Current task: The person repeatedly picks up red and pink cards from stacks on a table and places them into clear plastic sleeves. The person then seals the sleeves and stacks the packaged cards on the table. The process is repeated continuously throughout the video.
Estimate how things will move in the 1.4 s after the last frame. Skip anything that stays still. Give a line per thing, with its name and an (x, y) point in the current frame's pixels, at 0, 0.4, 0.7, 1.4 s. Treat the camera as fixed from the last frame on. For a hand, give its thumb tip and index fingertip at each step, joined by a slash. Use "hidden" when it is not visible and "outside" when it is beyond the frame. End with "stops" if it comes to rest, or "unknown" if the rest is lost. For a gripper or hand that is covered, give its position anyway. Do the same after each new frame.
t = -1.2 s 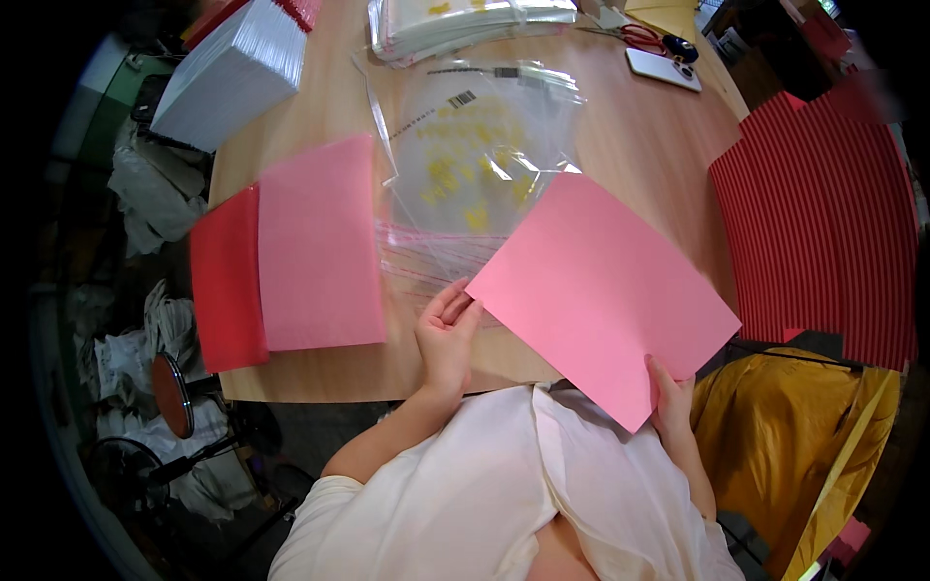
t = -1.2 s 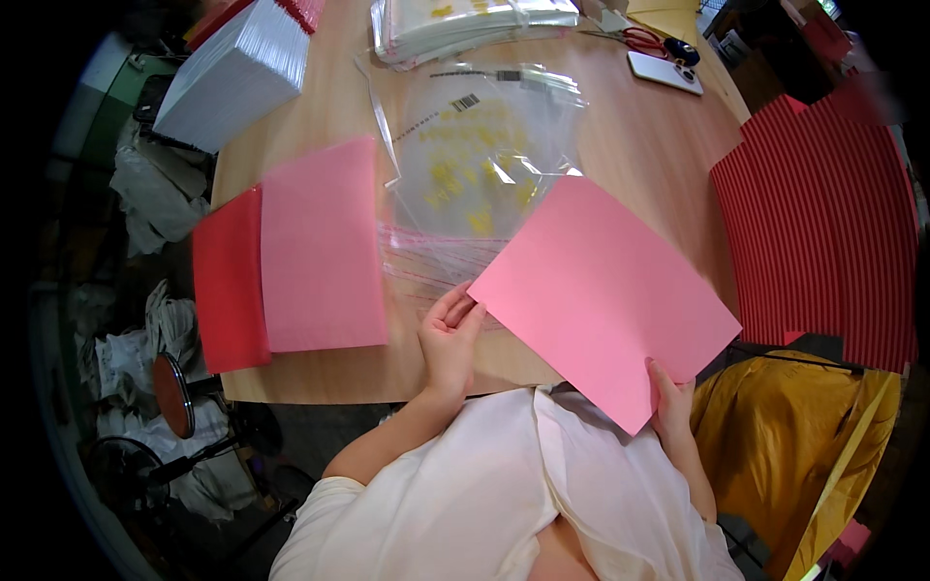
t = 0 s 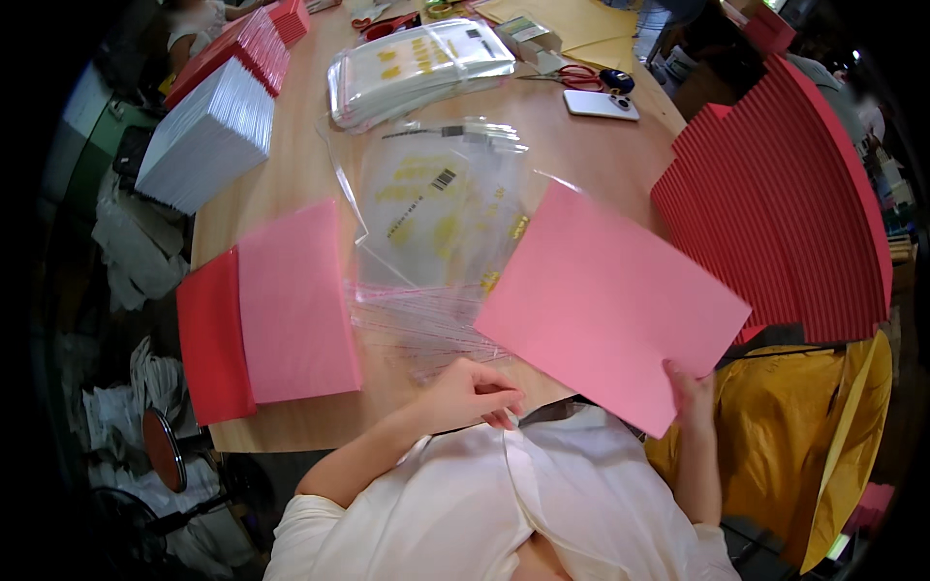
pink card stack: (613, 305) (699, 203) (673, 40) (559, 50)
clear plastic sleeve with yellow print: (453, 221) (478, 225) (545, 258) (519, 288)
left hand: (512, 380)/(516, 374) (522, 174)/(547, 115) (514, 131)/(509, 110) (473, 133)/(459, 99)
right hand: (674, 363)/(678, 343) (796, 224)/(792, 198) unknown

